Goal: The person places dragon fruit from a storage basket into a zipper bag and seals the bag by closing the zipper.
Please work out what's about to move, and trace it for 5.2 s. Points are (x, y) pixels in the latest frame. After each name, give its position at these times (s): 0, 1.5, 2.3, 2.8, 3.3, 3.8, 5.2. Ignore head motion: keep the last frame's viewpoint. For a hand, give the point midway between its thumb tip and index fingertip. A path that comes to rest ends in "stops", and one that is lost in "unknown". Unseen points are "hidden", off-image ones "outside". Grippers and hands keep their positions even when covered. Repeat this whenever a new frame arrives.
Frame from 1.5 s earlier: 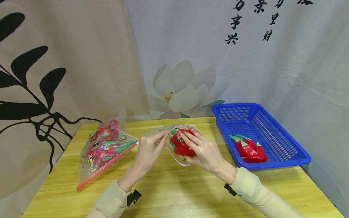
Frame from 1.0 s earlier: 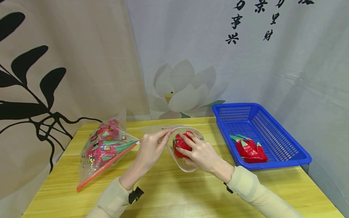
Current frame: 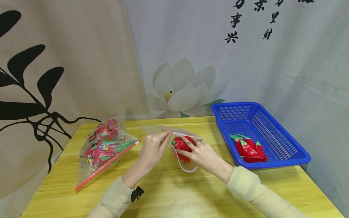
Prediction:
red dragon fruit: (250, 150) (250, 150) (246, 148) (247, 148) (246, 148) (244, 138) (221, 146)
left hand: (170, 133) (161, 147) (156, 154) (155, 154) (156, 156) (155, 157) (153, 151)
right hand: (182, 152) (199, 147) (237, 146) (239, 144) (239, 143) (239, 136) (217, 155)

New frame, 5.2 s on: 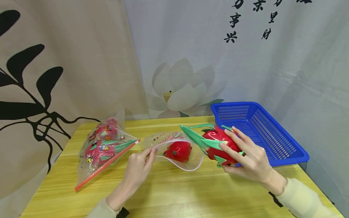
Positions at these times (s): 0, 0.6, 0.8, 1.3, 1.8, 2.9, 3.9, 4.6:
clear zipper bag with pink zip: (173, 150) (170, 143) (170, 142) (172, 142) (173, 143) (172, 143) (173, 144) (172, 146)
red dragon fruit: (220, 146) (203, 158) (200, 158) (192, 156) (186, 155) (182, 150) (177, 152) (169, 148)
right hand: (216, 154) (197, 170) (194, 171) (184, 166) (179, 165) (174, 155) (170, 162) (163, 153)

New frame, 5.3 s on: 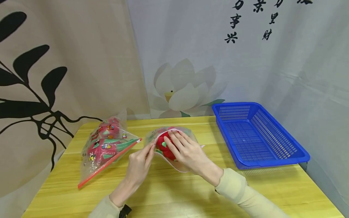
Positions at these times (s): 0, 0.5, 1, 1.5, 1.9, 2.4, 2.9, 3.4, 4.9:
clear zipper bag with pink zip: (172, 144) (173, 142) (173, 143) (171, 144) (171, 142) (171, 143) (170, 143) (170, 144) (173, 132)
red dragon fruit: hidden hidden hidden (178, 149) (178, 147) (179, 152) (178, 152) (179, 152) (182, 142)
red dragon fruit: (168, 144) (166, 142) (163, 138) (162, 139) (160, 135) (159, 138) (157, 140) (158, 140) (159, 127)
left hand: (152, 145) (150, 144) (149, 140) (146, 136) (143, 130) (141, 129) (141, 133) (143, 142) (139, 122)
right hand: (164, 145) (162, 148) (158, 148) (188, 138) (195, 130) (192, 123) (190, 130) (192, 129) (205, 111)

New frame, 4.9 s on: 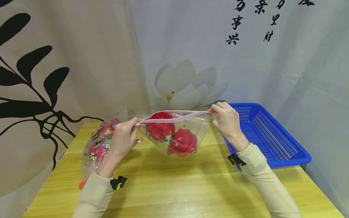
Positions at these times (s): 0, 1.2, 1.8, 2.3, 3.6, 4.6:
clear zipper bag with pink zip: (174, 133) (173, 138) (174, 132) (174, 123) (180, 150) (182, 152)
red dragon fruit: (183, 142) (185, 147) (183, 143) (182, 133) (188, 141) (188, 138)
red dragon fruit: (160, 127) (166, 135) (161, 128) (162, 117) (167, 156) (168, 159)
left hand: (140, 122) (159, 126) (143, 122) (144, 112) (155, 177) (160, 185)
right hand: (206, 112) (185, 122) (204, 113) (201, 104) (208, 157) (172, 182)

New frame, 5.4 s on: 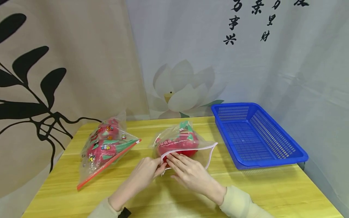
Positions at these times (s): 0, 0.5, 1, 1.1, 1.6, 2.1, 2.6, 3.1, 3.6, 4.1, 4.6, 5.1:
clear zipper bag with pink zip: (182, 145) (182, 145) (181, 145) (181, 145) (176, 151) (177, 154) (177, 159) (177, 157) (178, 157) (178, 157) (175, 158) hidden
red dragon fruit: (188, 137) (188, 137) (188, 137) (188, 137) (185, 143) (185, 146) (186, 146) (187, 144) (187, 144) (187, 144) (186, 148) (186, 148)
red dragon fruit: (172, 150) (169, 147) (166, 146) (165, 146) (161, 151) stops
left hand: (159, 167) (162, 169) (162, 167) (160, 165) (155, 168) (160, 177) (148, 191) (145, 190) (146, 187) (144, 185) (139, 188) unknown
right hand: (166, 167) (162, 166) (165, 165) (169, 164) (197, 163) (202, 166) (209, 159) (208, 156) (155, 186) (147, 188) (165, 184) unknown

